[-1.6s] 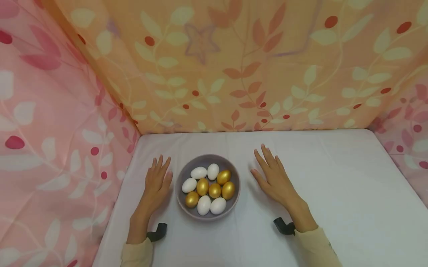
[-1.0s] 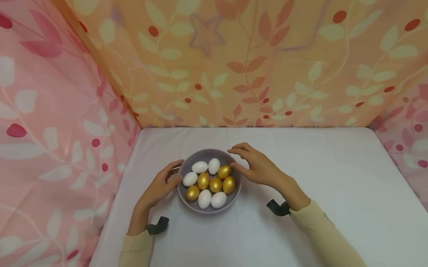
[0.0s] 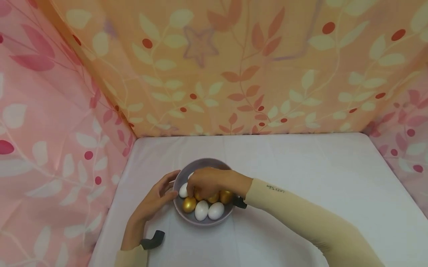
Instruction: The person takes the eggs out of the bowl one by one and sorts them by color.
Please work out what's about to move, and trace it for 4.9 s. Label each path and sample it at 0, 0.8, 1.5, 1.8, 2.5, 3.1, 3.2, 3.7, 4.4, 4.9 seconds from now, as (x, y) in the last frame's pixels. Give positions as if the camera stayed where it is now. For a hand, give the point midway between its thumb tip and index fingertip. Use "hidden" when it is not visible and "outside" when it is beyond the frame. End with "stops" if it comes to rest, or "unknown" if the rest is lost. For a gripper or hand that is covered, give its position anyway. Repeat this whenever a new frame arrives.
golden egg: (199, 194) (199, 194) (195, 189) (199, 182) (230, 161) (248, 165) (250, 166) (252, 167) (251, 167) (246, 169)
right hand: (194, 197) (196, 198) (193, 193) (196, 187) (229, 160) (246, 164) (247, 165) (250, 167) (250, 167) (247, 163)

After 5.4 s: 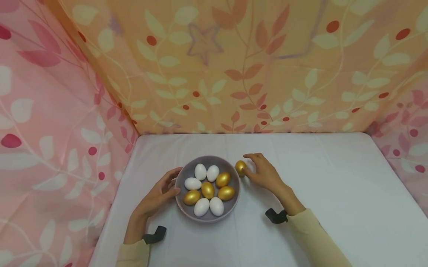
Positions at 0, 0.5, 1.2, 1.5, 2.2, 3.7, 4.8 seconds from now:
golden egg: (223, 179) (223, 179) (223, 179) (219, 183) (218, 183) (247, 159) (246, 165)
right hand: (244, 163) (241, 163) (220, 176) (216, 188) (217, 191) (245, 159) (244, 164)

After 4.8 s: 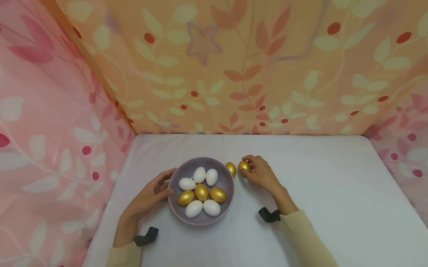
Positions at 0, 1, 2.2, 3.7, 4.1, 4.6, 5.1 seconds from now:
golden egg: (218, 195) (218, 195) (216, 194) (220, 174) (242, 161) (255, 166) (254, 167)
right hand: (242, 166) (238, 160) (212, 194) (217, 178) (242, 162) (256, 166) (253, 167)

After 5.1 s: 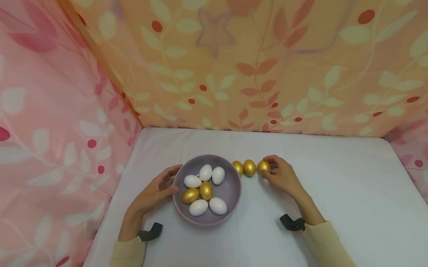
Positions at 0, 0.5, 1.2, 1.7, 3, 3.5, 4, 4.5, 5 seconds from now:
golden egg: (206, 191) (206, 191) (206, 191) (206, 191) (202, 192) (202, 193) (210, 185) (225, 173) (253, 164)
right hand: (262, 167) (260, 166) (239, 165) (209, 182) (200, 197) (199, 197) (207, 188) (223, 176) (251, 165)

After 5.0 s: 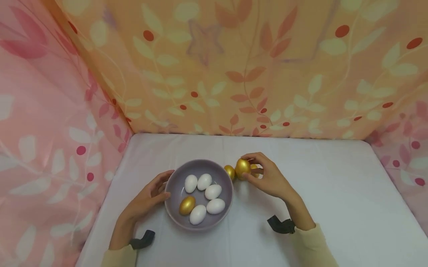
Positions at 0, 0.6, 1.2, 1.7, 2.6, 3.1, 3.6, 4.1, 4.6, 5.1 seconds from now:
golden egg: (243, 168) (265, 164) (267, 170) stops
right hand: (241, 169) (263, 164) (265, 170) (264, 171) (253, 162) (209, 182) (182, 197) (185, 214) (182, 209) (185, 205)

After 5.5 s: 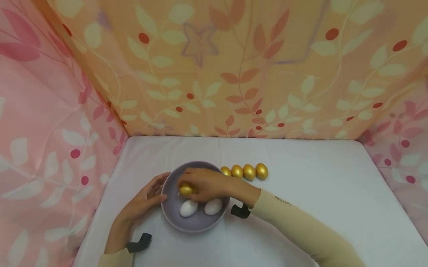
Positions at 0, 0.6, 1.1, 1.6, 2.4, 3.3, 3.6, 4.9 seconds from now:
golden egg: (187, 191) (202, 175) (222, 171) (239, 167) (262, 162) (273, 169) stops
right hand: (183, 194) (198, 177) (220, 174) (238, 168) (262, 161) (272, 167) (272, 170) (225, 166)

